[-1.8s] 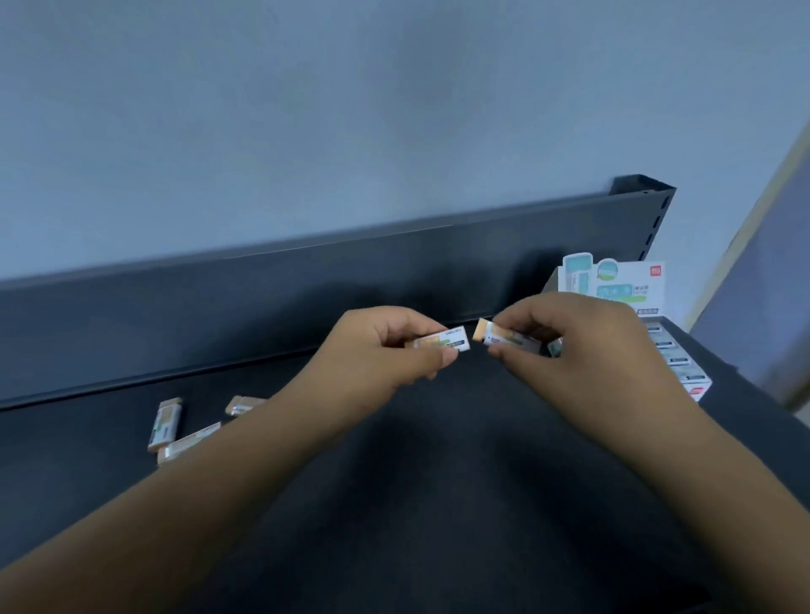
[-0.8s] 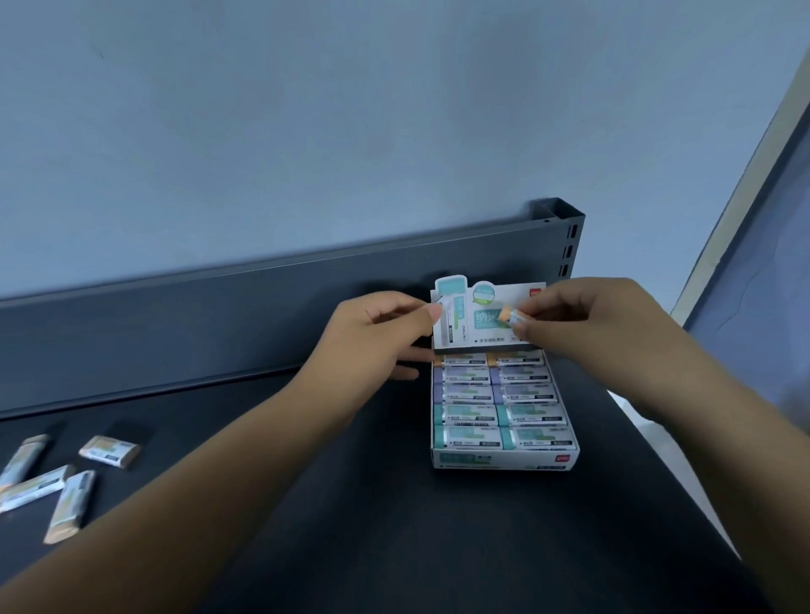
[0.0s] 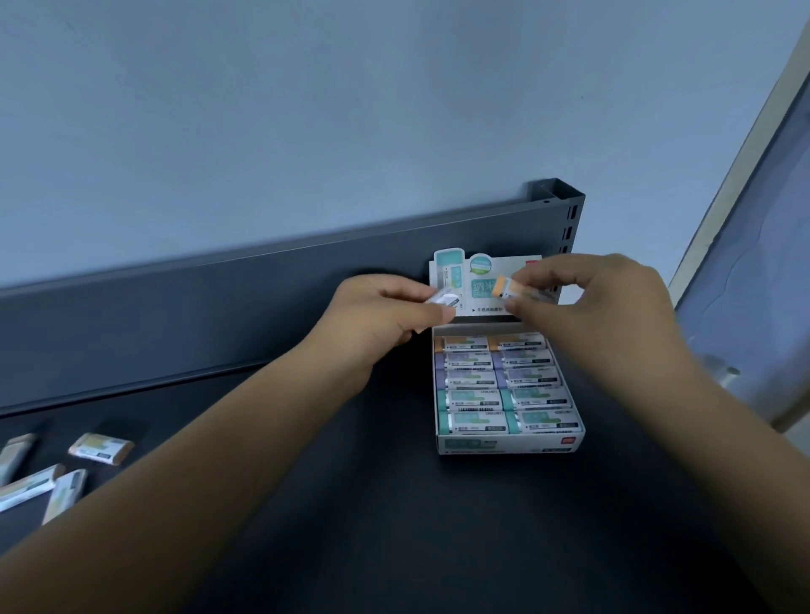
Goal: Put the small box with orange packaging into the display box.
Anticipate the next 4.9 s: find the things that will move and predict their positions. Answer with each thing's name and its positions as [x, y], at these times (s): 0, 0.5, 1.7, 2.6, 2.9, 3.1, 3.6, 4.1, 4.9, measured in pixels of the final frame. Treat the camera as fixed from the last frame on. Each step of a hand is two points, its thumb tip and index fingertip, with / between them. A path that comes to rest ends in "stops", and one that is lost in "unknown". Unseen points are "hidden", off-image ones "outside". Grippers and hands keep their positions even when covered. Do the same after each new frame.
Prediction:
small orange and white box: [519, 291] [486, 319] hidden hidden hidden hidden hidden hidden hidden
small orange and white box: [442, 299] [428, 297] [412, 304] [410, 308] [424, 307] [436, 312] [454, 302] [460, 298] [462, 296]
left hand: [451, 317]/[442, 302] [437, 310]/[429, 291] [426, 315]/[414, 325] [436, 321]/[416, 303] [437, 318]/[446, 291] [445, 325]/[455, 303] [458, 297]/[438, 303] [445, 284]/[450, 305] [446, 301]/[452, 309]
right hand: [512, 294]/[514, 290] [475, 318]/[477, 306] [439, 335]/[464, 352] [464, 314]/[465, 326] [474, 290]/[504, 335] [469, 307]/[486, 329] [490, 308]/[494, 327] [474, 311]/[469, 289] [446, 311]/[441, 258]

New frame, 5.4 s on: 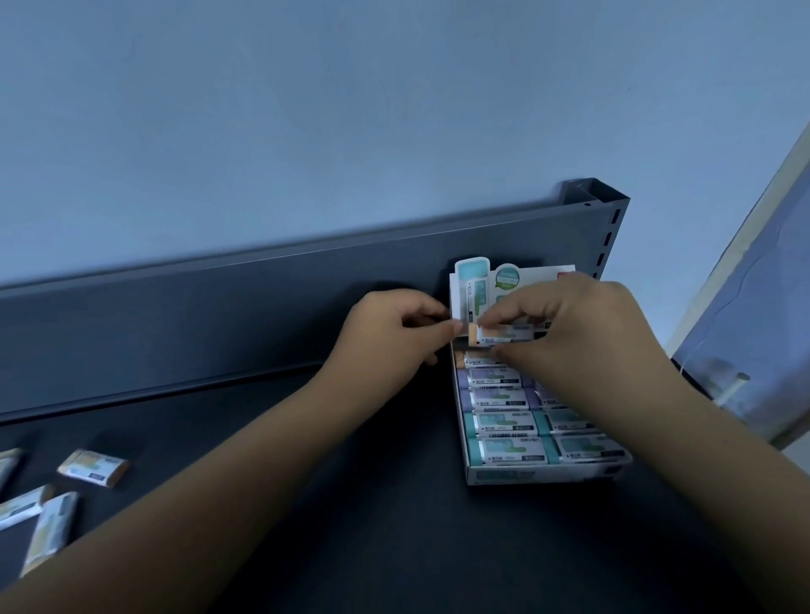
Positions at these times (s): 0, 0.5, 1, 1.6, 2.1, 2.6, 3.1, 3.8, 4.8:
small orange and white box: [501, 334] [506, 333] [508, 333] [489, 336] [474, 338] hidden hidden hidden hidden
small orange and white box: [6, 466] [6, 466] [6, 466] [6, 466] [6, 466] [6, 466] [6, 466] [6, 466] [32, 488]
small orange and white box: [20, 506] [20, 506] [20, 506] [20, 506] [20, 506] [20, 506] [20, 506] [20, 506] [40, 505]
left hand: [458, 327]/[452, 324] [468, 320]/[462, 331] [464, 324]/[448, 308] [447, 322]/[461, 315] [451, 325]/[460, 316] [453, 326]/[457, 320] [445, 337]/[424, 326] outside/[161, 538] outside
right hand: [489, 349]/[479, 325] [501, 346]/[500, 340] [504, 342]/[496, 331] [522, 357]/[514, 352] [488, 340]/[474, 337] [521, 340]/[497, 334] [481, 375]/[463, 359] [156, 543]/[184, 448] outside

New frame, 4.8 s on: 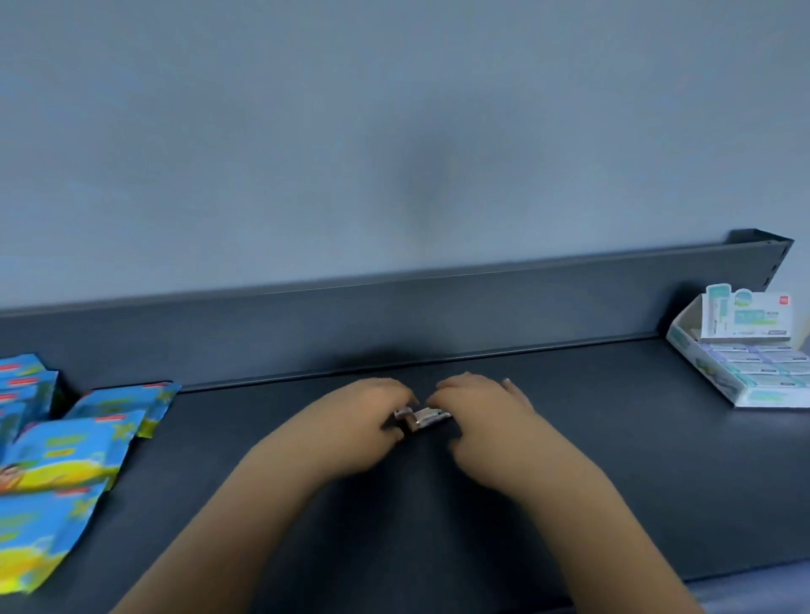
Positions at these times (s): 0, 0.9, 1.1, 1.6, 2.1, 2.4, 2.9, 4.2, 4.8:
small orange and white box: [401, 413] [374, 405] [388, 416] [555, 402] [646, 386] [679, 362] [680, 324] [662, 317] [648, 312]
small orange and white box: [428, 418] [429, 419] [460, 405] [635, 401] [712, 382] [776, 345] [762, 320] [749, 321] [711, 324]
left hand: [397, 428]/[409, 414] [363, 408]/[339, 416] [383, 423]/[378, 425] [579, 425]/[583, 413] [680, 400]/[700, 384] [721, 372]/[739, 360] [727, 335]/[731, 323] [701, 331]/[692, 313] [676, 315]/[683, 307]
right hand: [462, 436]/[429, 416] [433, 438]/[435, 429] [467, 429]/[466, 425] [659, 424]/[659, 415] [741, 399]/[738, 392] [804, 356]/[802, 347] [787, 328]/[790, 323] [767, 326]/[761, 309] [737, 319]/[721, 314]

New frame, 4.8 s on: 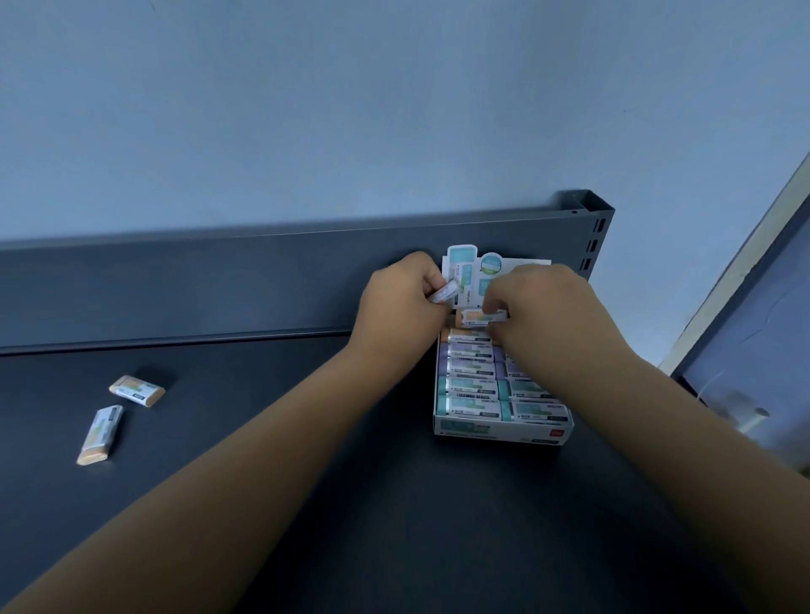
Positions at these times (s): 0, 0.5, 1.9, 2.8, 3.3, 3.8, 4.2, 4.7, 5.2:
small orange and white box: [443, 294] [444, 291] [440, 287] [443, 293] [448, 292] [503, 299] [525, 303] [528, 313] [526, 323]
small orange and white box: [483, 318] [462, 319] [469, 322] [469, 322] [469, 322] hidden hidden hidden hidden
left hand: [439, 304]/[439, 295] [442, 302]/[442, 297] [446, 311]/[438, 295] [444, 296]/[437, 291] [455, 300]/[443, 300] [512, 306]/[501, 285] [532, 309]/[524, 306] [504, 326]/[481, 327] [504, 328]/[477, 334]
right hand: [501, 315]/[488, 307] [480, 314]/[479, 320] [525, 309]/[533, 306] [530, 307]/[538, 304] [528, 305]/[532, 295] [553, 291]/[561, 275] [541, 300]/[539, 284] [553, 307]/[544, 294] [543, 309]/[534, 310]

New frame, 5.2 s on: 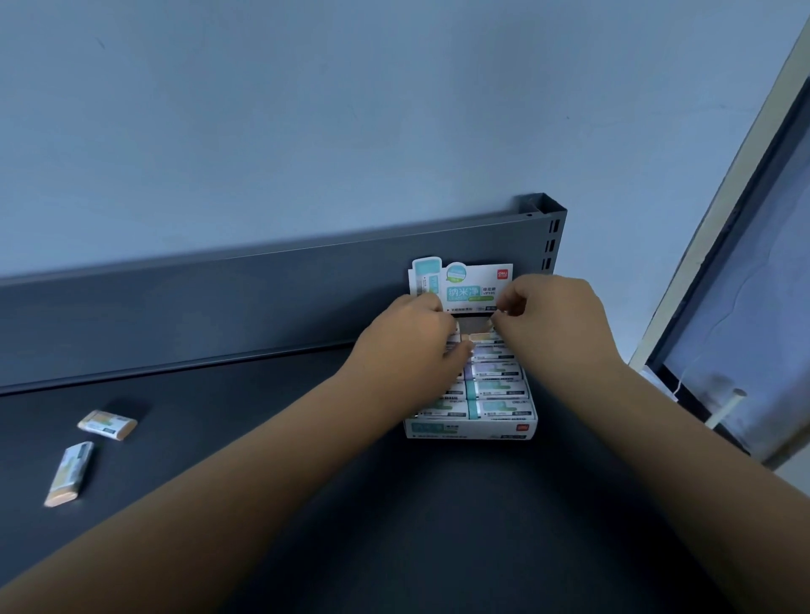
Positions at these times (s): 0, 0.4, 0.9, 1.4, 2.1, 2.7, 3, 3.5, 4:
small orange and white box: [492, 324] [487, 329] [480, 334] [474, 333] [469, 328] hidden hidden hidden hidden
left hand: [470, 331]/[447, 339] [466, 331]/[446, 339] [438, 332]/[439, 341] [446, 347]/[435, 354] [451, 352]/[439, 358] [444, 350]/[423, 369] [346, 381]/[344, 366] [202, 422]/[210, 381] [49, 445]/[78, 411]
right hand: [507, 310]/[499, 312] [487, 314]/[508, 345] [496, 322]/[490, 332] [480, 322]/[486, 340] [465, 336]/[478, 342] [479, 326]/[479, 337] [354, 369]/[359, 325] [241, 425]/[280, 363] [77, 438]/[127, 384]

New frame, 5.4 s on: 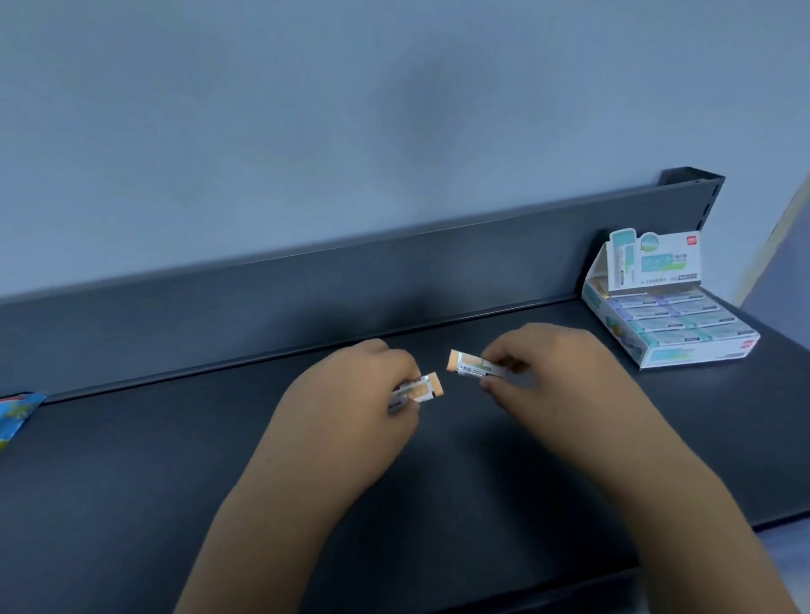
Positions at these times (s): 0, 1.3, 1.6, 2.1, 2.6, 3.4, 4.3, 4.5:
small orange and white box: [476, 366] [711, 301] [694, 286] [678, 274] [665, 276] [661, 283] hidden hidden
small orange and white box: [416, 391] [671, 296] [622, 291] [625, 285] [628, 280] [624, 281] [624, 293] [624, 296]
left hand: [409, 392]/[417, 385] [718, 308]/[712, 277] [665, 291]/[643, 257] [615, 275]/[625, 281] [666, 263]/[650, 257] [650, 261]/[626, 265] [650, 271]/[631, 271] [650, 275]/[631, 277]
right hand: [485, 375]/[487, 370] [737, 302]/[724, 291] [717, 283]/[711, 280] [696, 272]/[690, 270] [686, 269]/[683, 264] [671, 275]/[671, 278] [674, 271]/[681, 281] [677, 277]/[673, 294]

